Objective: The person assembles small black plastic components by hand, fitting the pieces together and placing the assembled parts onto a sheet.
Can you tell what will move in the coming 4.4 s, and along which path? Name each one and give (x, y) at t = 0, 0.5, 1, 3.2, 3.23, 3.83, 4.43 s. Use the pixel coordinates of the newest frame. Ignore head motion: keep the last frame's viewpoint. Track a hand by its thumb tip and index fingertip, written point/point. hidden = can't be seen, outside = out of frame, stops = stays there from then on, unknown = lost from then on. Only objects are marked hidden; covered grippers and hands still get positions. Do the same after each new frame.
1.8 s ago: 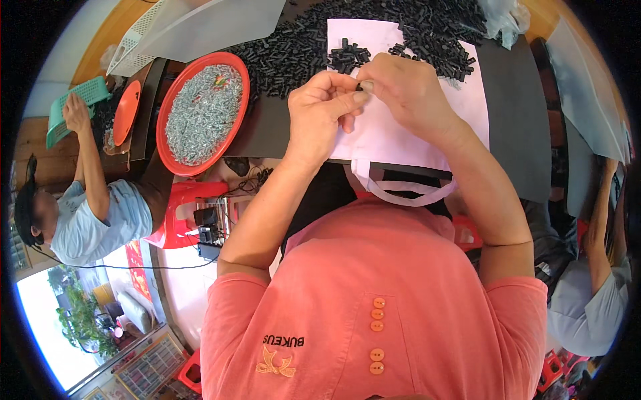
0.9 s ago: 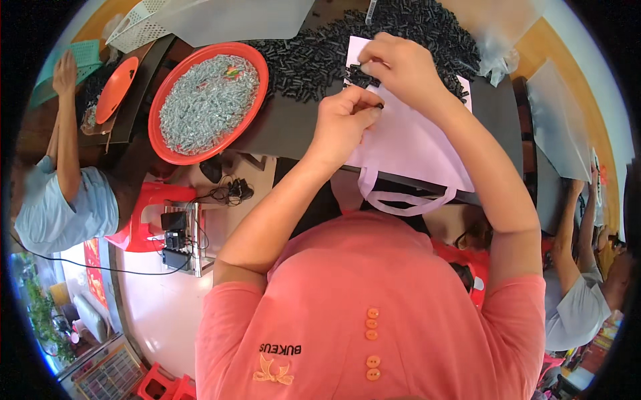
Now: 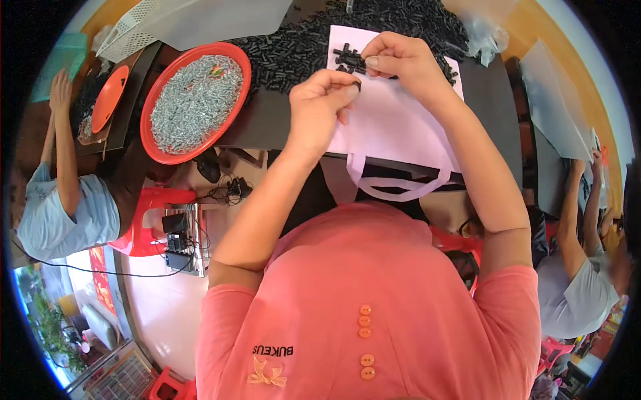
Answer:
thin black plastic insert: (364, 64) (359, 77) (359, 83) hidden hidden hidden hidden
left hand: (355, 89)/(356, 84) (353, 89)/(353, 84) (355, 94)/(354, 89) (346, 87)/(347, 84) (347, 87)/(348, 84) (373, 84)/(377, 95) (394, 82)/(394, 90)
right hand: (369, 60)/(367, 60) (369, 79)/(360, 76) (368, 82)/(361, 75) (354, 97)/(359, 77) (354, 97)/(360, 77) (368, 88)/(375, 74) (394, 88)/(396, 75)

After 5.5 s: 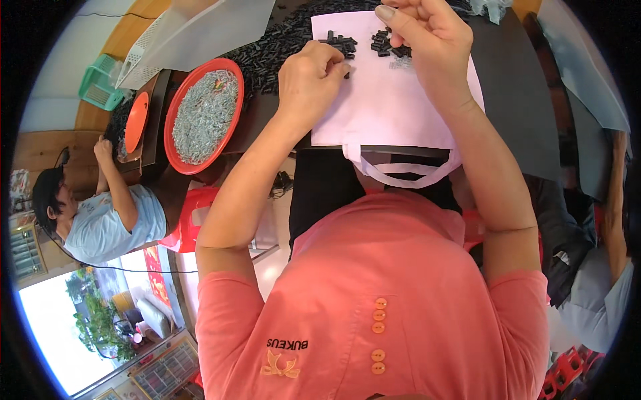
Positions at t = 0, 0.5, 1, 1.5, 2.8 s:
left hand: (343, 67)/(338, 63) (362, 57)/(362, 54) (386, 64)/(385, 59) (345, 40)/(356, 44) (350, 80)/(347, 73)
right hand: (381, 11)/(387, 6) outside outside (367, 38)/(363, 31) (363, 50)/(365, 50)

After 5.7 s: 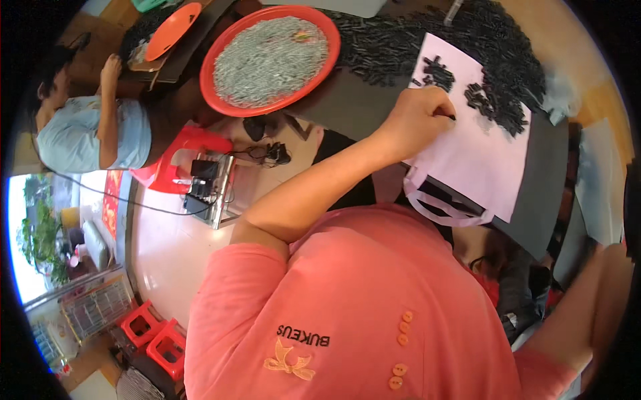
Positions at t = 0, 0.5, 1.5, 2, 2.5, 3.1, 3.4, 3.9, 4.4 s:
small black plastic piece: (450, 117) (448, 140) (428, 116) (439, 92) (442, 98) (441, 97) (439, 98) (443, 95) hidden
thin black plastic insert: hidden hidden (449, 78) (450, 86) (445, 90) (443, 90) (440, 91) hidden hidden
left hand: (449, 124)/(447, 118) (442, 144)/(445, 137) (428, 123)/(428, 118) (441, 97)/(440, 93) (441, 105)/(440, 98) (437, 101)/(437, 101) (436, 100)/(436, 99) (438, 97)/(439, 98) (437, 99)/(437, 103)

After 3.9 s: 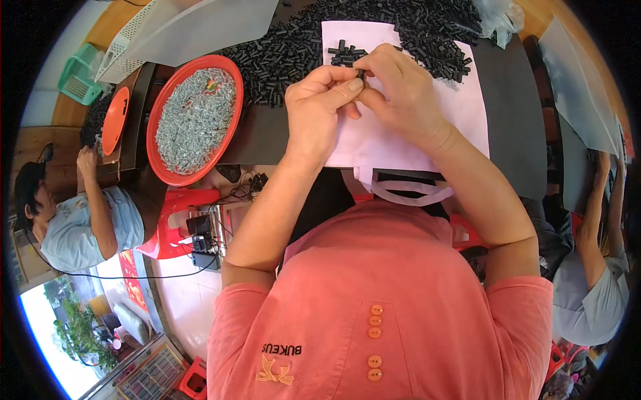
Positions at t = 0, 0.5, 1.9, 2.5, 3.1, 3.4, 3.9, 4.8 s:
small black plastic piece: hidden hidden hidden hidden hidden hidden (391, 66) (374, 69)
left hand: (357, 81)/(359, 81) (354, 84)/(356, 88) (401, 84)/(399, 79) (387, 39)/(391, 52) (384, 50)/(386, 58) (383, 72)/(378, 65) (388, 71)/(384, 70) (364, 65)/(371, 58)
right hand: (361, 88)/(363, 67) (350, 95)/(362, 84) (443, 23)/(445, 20) (402, 40)/(394, 35) (409, 39)/(402, 36) (411, 33)/(411, 31) (400, 48)/(398, 44) (383, 61)/(380, 55)

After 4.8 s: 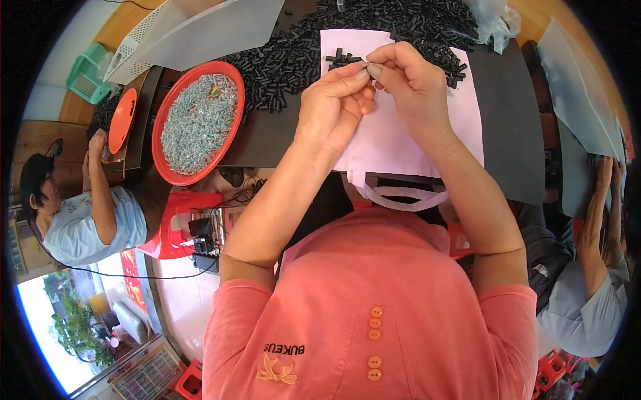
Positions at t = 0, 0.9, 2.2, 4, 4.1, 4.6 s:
small black plastic piece: (369, 76) (367, 85) (363, 99) hidden hidden hidden
left hand: (359, 72)/(366, 66) (361, 78)/(359, 58) (362, 105)/(364, 101) (362, 90)/(361, 86) (367, 89)/(364, 87) (370, 79)/(364, 77)
right hand: (377, 69)/(374, 63) (377, 76)/(370, 72) (377, 64)/(374, 56) (400, 84)/(394, 81) (400, 83)/(392, 79) (387, 70)/(379, 64)

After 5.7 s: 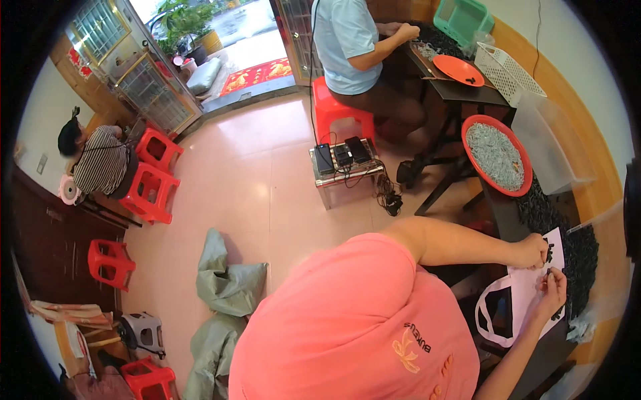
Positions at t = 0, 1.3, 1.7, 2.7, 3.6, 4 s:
left hand: (537, 269)/(538, 264) (537, 257)/(538, 256) (537, 257)/(537, 257) (534, 261)/(535, 260) (537, 254)/(537, 254) (538, 250)/(538, 251)
right hand: (551, 273)/(552, 268) (546, 259)/(546, 254) stops

